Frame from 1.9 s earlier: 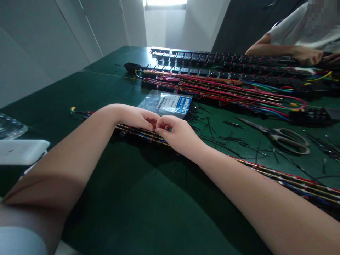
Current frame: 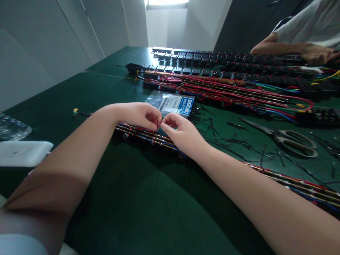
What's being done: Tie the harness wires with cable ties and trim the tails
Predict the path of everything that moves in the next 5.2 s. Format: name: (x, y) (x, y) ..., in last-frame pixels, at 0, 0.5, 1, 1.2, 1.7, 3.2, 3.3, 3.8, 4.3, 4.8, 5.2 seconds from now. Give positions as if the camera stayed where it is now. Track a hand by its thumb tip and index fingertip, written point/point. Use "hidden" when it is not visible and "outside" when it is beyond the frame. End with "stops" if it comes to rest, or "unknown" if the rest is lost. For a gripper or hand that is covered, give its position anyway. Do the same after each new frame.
left hand: (155, 130)/(156, 129) (156, 128)/(155, 126) (158, 126)/(159, 127) (158, 126)/(158, 126) (157, 125)/(158, 124) (155, 127)/(155, 126) (155, 127)/(155, 126) (155, 127)/(155, 124) (157, 123)/(156, 124) (154, 118)/(152, 120) (151, 115)/(150, 117)
right hand: (161, 124)/(162, 127) (161, 124)/(163, 127) (160, 124)/(162, 127) (160, 124)/(162, 127) (160, 124)/(162, 127) (160, 125)/(161, 128) (160, 125)/(162, 128) (161, 123)/(162, 126) (214, 128)/(206, 129) (203, 128)/(196, 126) (202, 128)/(193, 126)

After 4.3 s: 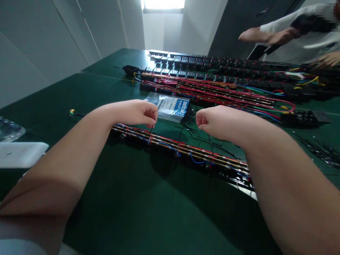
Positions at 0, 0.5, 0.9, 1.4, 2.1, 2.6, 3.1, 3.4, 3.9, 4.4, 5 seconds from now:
black cable tie: hidden hidden hidden (186, 128) (185, 126) (165, 124) (162, 127) (159, 123) (156, 127) (155, 131) (152, 134)
left hand: (154, 125)/(152, 125) (151, 119)/(149, 122) (148, 117)/(147, 118) (139, 135)/(140, 132) (139, 135)/(141, 132) (139, 135)/(145, 129) unknown
right hand: (207, 129)/(200, 129) (197, 128)/(190, 127) (196, 128)/(188, 127) (192, 129)/(188, 127) (189, 119)/(189, 120) (173, 122)/(172, 122) (167, 126)/(165, 126) (166, 123)/(165, 123) (163, 120)/(164, 118) (163, 123)/(161, 121) (159, 130)/(156, 131)

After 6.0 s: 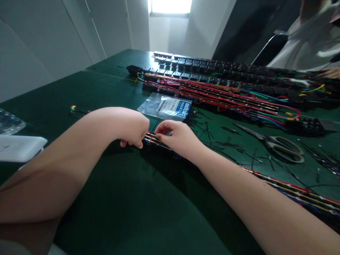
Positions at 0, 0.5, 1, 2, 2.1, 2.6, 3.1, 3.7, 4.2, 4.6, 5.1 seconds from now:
left hand: (141, 145)/(135, 148) (139, 147)/(132, 149) (135, 147)/(131, 151) (137, 137)/(135, 142) (139, 135)/(136, 141) (147, 141)/(144, 143) (149, 140)/(144, 143) (149, 139)/(142, 141) (147, 140)/(144, 143) (147, 140)/(145, 143) (146, 138)/(147, 143)

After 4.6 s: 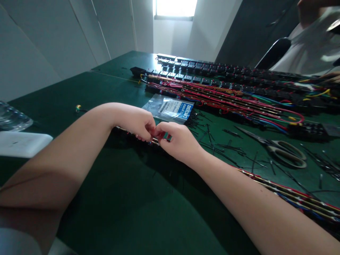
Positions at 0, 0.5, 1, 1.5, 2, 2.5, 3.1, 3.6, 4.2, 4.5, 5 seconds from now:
left hand: (148, 140)/(147, 143) (148, 138)/(149, 143) (147, 137)/(151, 142) (149, 138)/(150, 142) (148, 137)/(150, 142) (150, 138)/(152, 142) (153, 139)/(153, 141) (153, 137)/(156, 140) (150, 140)/(150, 140) (146, 139)/(146, 140) (146, 139)/(147, 139)
right hand: (163, 139)/(155, 138) (162, 138)/(155, 139) (164, 138)/(156, 137) (163, 139)/(155, 138) (162, 139)/(157, 140) (164, 139)/(158, 140) (163, 138)/(157, 136) (164, 137)/(165, 135) (165, 137)/(170, 135) (166, 134)/(173, 134) (165, 130)/(167, 128)

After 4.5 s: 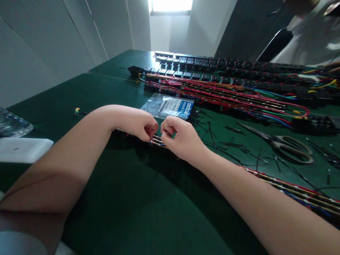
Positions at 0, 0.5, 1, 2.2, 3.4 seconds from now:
left hand: (147, 140)/(147, 141) (146, 140)/(147, 140) (145, 138)/(142, 142) (141, 143)/(138, 148) (127, 135)/(123, 141)
right hand: (167, 134)/(173, 134) (165, 130)/(167, 129) (165, 126)/(164, 125) (161, 131)/(159, 131) (161, 133)/(158, 134)

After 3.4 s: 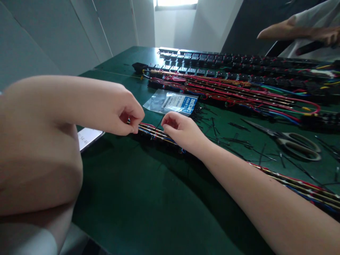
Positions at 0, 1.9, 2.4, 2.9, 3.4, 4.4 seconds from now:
black-handled scissors: (283, 139) (283, 139) (286, 138) (277, 107) (192, 150) (178, 147)
left hand: (133, 127)/(129, 133) (151, 136)/(151, 130) (151, 136)/(152, 129) (168, 114)/(165, 114) (157, 115)/(156, 117) (156, 118)/(155, 121)
right hand: (165, 127)/(162, 128) (309, 147)/(309, 146) (285, 141)/(294, 145) (266, 118)/(265, 113) (198, 156)/(207, 155) (186, 154)/(195, 155)

